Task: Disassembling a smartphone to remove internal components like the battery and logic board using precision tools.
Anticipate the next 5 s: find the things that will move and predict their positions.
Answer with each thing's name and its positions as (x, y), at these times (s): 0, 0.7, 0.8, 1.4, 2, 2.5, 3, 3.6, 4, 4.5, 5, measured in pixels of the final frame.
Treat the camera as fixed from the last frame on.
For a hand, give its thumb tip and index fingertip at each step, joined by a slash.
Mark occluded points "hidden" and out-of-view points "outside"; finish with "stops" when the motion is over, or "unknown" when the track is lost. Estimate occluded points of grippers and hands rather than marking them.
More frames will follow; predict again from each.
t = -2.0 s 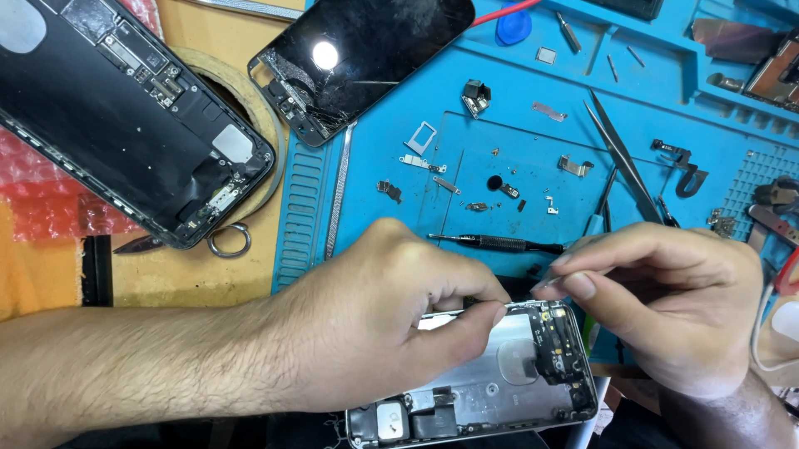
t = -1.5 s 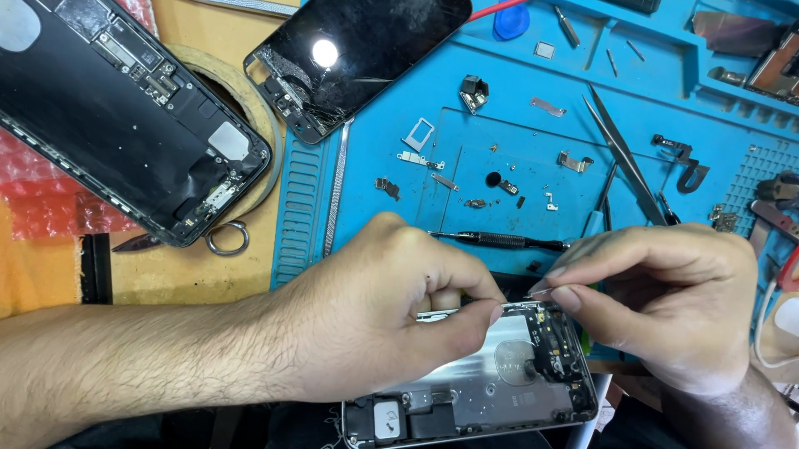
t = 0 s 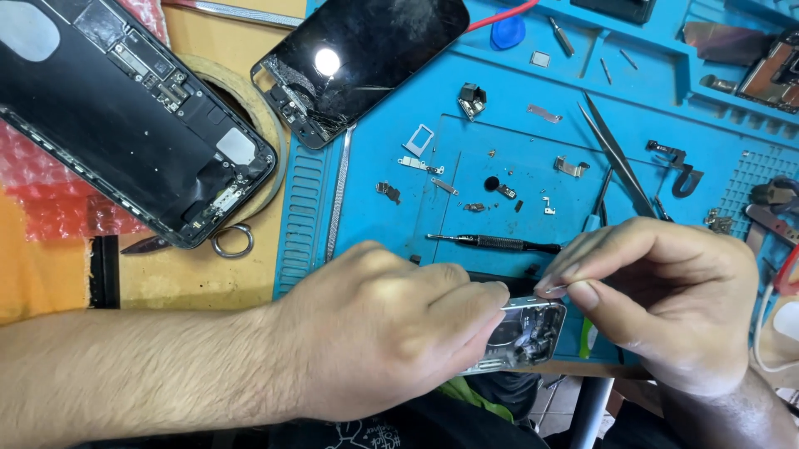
silver phone rear housing: (506, 337) (481, 379) (481, 379) (509, 338) (479, 367) (469, 368) (468, 372) (472, 373) (471, 372) (469, 374) (461, 381)
tiny thin metal part: (557, 287) (557, 288) (557, 288) (550, 289) (530, 289) (500, 295) (497, 298) (500, 300) (497, 301) (492, 304) (481, 312)
left hand: (480, 301)/(452, 326) (492, 308)/(498, 335) (498, 311)/(499, 337) (483, 304)/(448, 324) (486, 303)/(451, 324) (467, 298)/(487, 329) (465, 310)/(490, 348) (475, 324)/(462, 351) (472, 319)/(465, 352) (473, 320)/(460, 355) (476, 339)/(453, 358)
right hand: (570, 285)/(571, 277) (571, 286)/(573, 278) (572, 288)/(573, 280) (576, 284)/(582, 277) (551, 292)/(561, 281) (513, 304)/(518, 297) (504, 305)/(519, 296) (528, 297)/(521, 269) (505, 316)/(508, 288) (502, 310)/(505, 293) (492, 323)/(495, 303)

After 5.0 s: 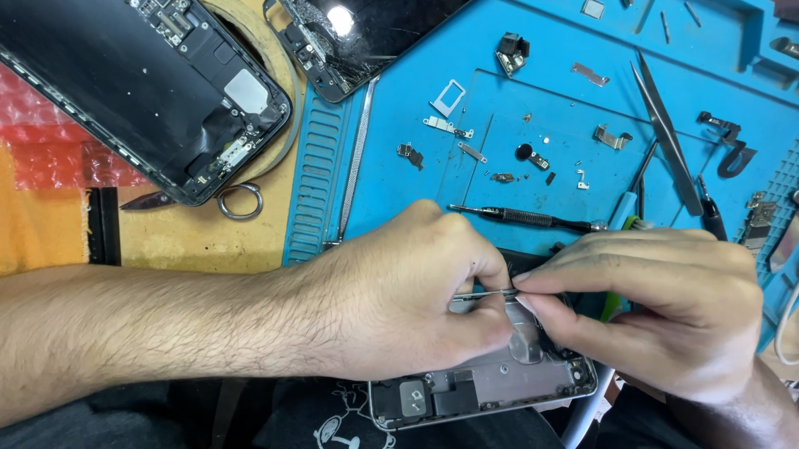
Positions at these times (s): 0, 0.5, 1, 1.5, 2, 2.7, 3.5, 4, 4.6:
silver phone rear housing: (484, 364) (479, 364) (479, 365) (482, 368) (483, 372) (490, 375) (511, 328) (543, 320) (522, 298)
tiny thin metal part: (511, 292) (508, 294) (509, 299) (508, 301) (505, 305) (510, 309) hidden hidden hidden
left hand: (502, 321)/(476, 340) (512, 326)/(458, 349) (500, 323)/(460, 351) (495, 310)/(482, 360) (489, 322)/(454, 362) (492, 328)/(453, 356) (467, 286)/(454, 311) (511, 286)/(477, 310) (520, 286)/(505, 294)
right hand: (521, 305)/(526, 283) (522, 301)/(518, 286) (515, 305)/(511, 298) (511, 310)/(516, 306) (515, 315)/(520, 310) (520, 316)/(522, 316) (520, 301)/(543, 287) (556, 319)/(565, 279) (547, 319)/(552, 283)

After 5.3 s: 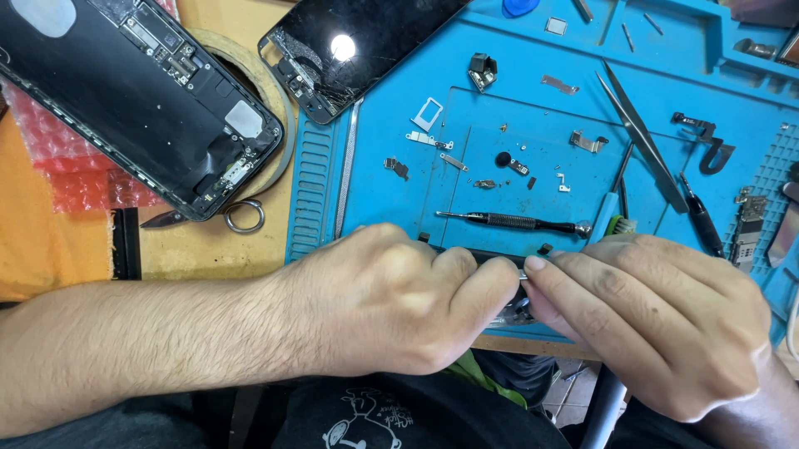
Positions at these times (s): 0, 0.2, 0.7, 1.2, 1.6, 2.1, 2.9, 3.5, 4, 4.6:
silver phone rear housing: (517, 299) (517, 288) (501, 260) (513, 280) (511, 277) (513, 271) (513, 267) (511, 273) (512, 272) (506, 268)
left hand: (488, 271)/(457, 295) (489, 269)/(474, 258) (502, 273)/(484, 244) (506, 273)/(485, 242) (506, 261)/(473, 241) (498, 262)/(473, 240) (493, 263)/(486, 236) (487, 256)/(479, 238) (488, 259)/(484, 236) (459, 246)/(444, 276)
right hand: (523, 300)/(532, 264) (529, 285)/(540, 260) (505, 271)/(523, 244) (506, 270)/(518, 240) (510, 274)/(522, 239) (511, 277)/(523, 238) (511, 269)/(525, 233) (506, 272)/(521, 237) (506, 271)/(519, 235) (517, 269)/(518, 234)

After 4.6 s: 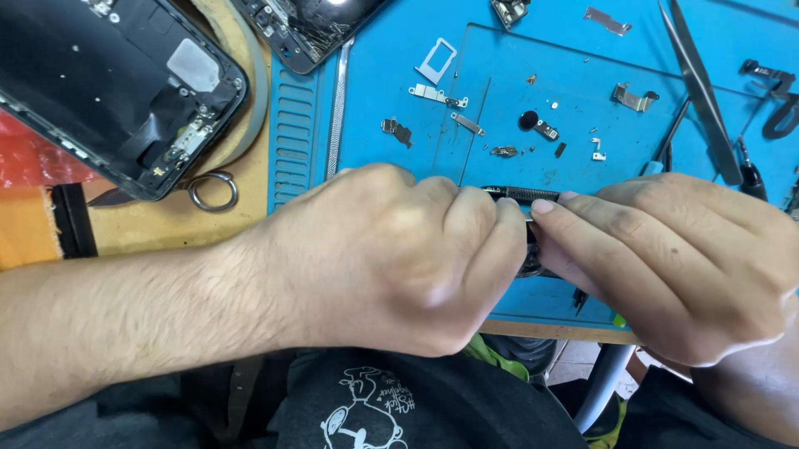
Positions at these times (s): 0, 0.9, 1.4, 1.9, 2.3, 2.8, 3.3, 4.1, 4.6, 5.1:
silver phone rear housing: (529, 254) (525, 215) (528, 230) (531, 244) (533, 254) (544, 231) (536, 242) (493, 292) (484, 312) (482, 324)
left hand: (472, 227)/(452, 263) (523, 218)/(482, 200) (510, 216)/(495, 203) (516, 210)/(494, 196) (521, 225)/(498, 205) (497, 226)/(489, 216) (492, 227)/(486, 217) (485, 220)/(470, 236) (519, 252)/(497, 255) (505, 263)/(487, 274)

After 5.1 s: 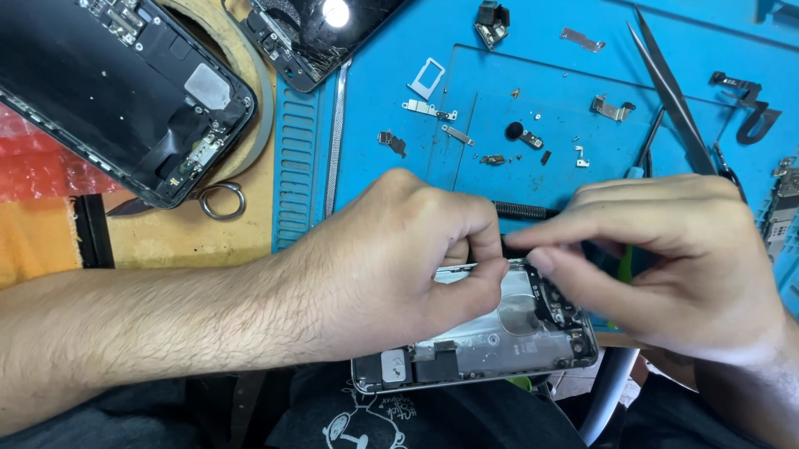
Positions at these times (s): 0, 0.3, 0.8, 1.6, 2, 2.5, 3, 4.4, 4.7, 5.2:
silver phone rear housing: (477, 331) (484, 328) (493, 331) (487, 343) (531, 335) (537, 330) (538, 326) (475, 338) (483, 323) (466, 333)
tiny thin metal part: hidden hidden hidden hidden hidden hidden hidden hidden (515, 252) (489, 259)
left hand: (497, 274)/(480, 284) (496, 275)/(486, 281) (503, 265)/(524, 259) (490, 266)/(467, 286) (477, 306)/(492, 267) (487, 315)/(495, 259) (484, 325)/(495, 264) (479, 278)/(479, 288) (489, 264)/(457, 272) (491, 273)/(468, 269)
right hand: (532, 248)/(516, 238) (567, 229)/(545, 206) (563, 414)/(571, 224) (537, 417)/(616, 249) (528, 379)/(666, 313) (534, 362)/(640, 321) (536, 355)/(638, 321) (643, 368)/(582, 236) (514, 273)/(528, 256) (499, 274)/(505, 246)

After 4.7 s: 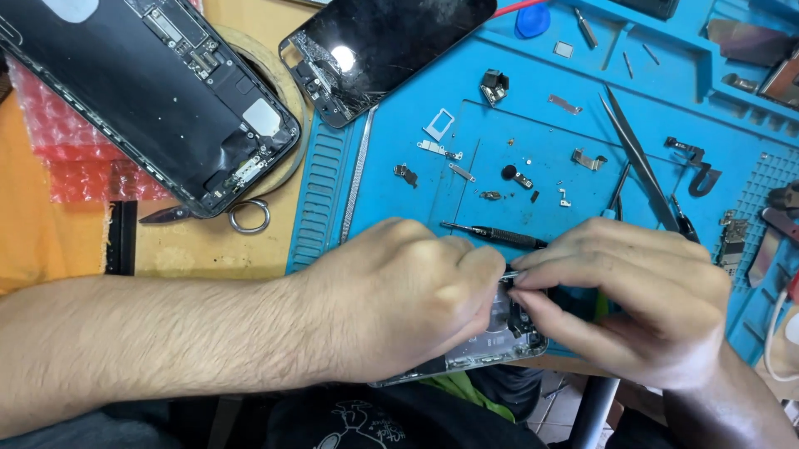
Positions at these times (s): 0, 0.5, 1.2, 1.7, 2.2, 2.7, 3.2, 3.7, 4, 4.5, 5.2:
silver phone rear housing: (481, 339) (467, 346) (462, 347) (462, 351) (460, 353) (455, 351) (457, 346) (450, 341) (453, 344) (457, 339) (502, 302)
tiny thin metal part: (511, 276) (489, 280) (499, 283) (514, 283) (534, 271) (537, 266) (517, 278) (493, 276) (490, 276) (491, 277) hidden
left hand: (486, 287)/(459, 292) (488, 295)/(468, 291) (476, 300)/(487, 314) (471, 300)/(488, 314) (475, 310)/(488, 317) (483, 304)/(487, 315) (475, 302)/(488, 307) (465, 293)/(474, 304) (473, 297)/(473, 317) (480, 285)/(483, 296) (467, 265)/(450, 303)
right hand: (510, 293)/(521, 279) (498, 292)/(503, 270) (507, 292)/(513, 280) (514, 286)/(530, 279) (545, 261)/(570, 278) (542, 274)/(569, 280) (533, 285)/(552, 255) (511, 292)/(520, 274) (513, 295)/(517, 287) (505, 290)/(508, 276) (503, 272)/(521, 264)

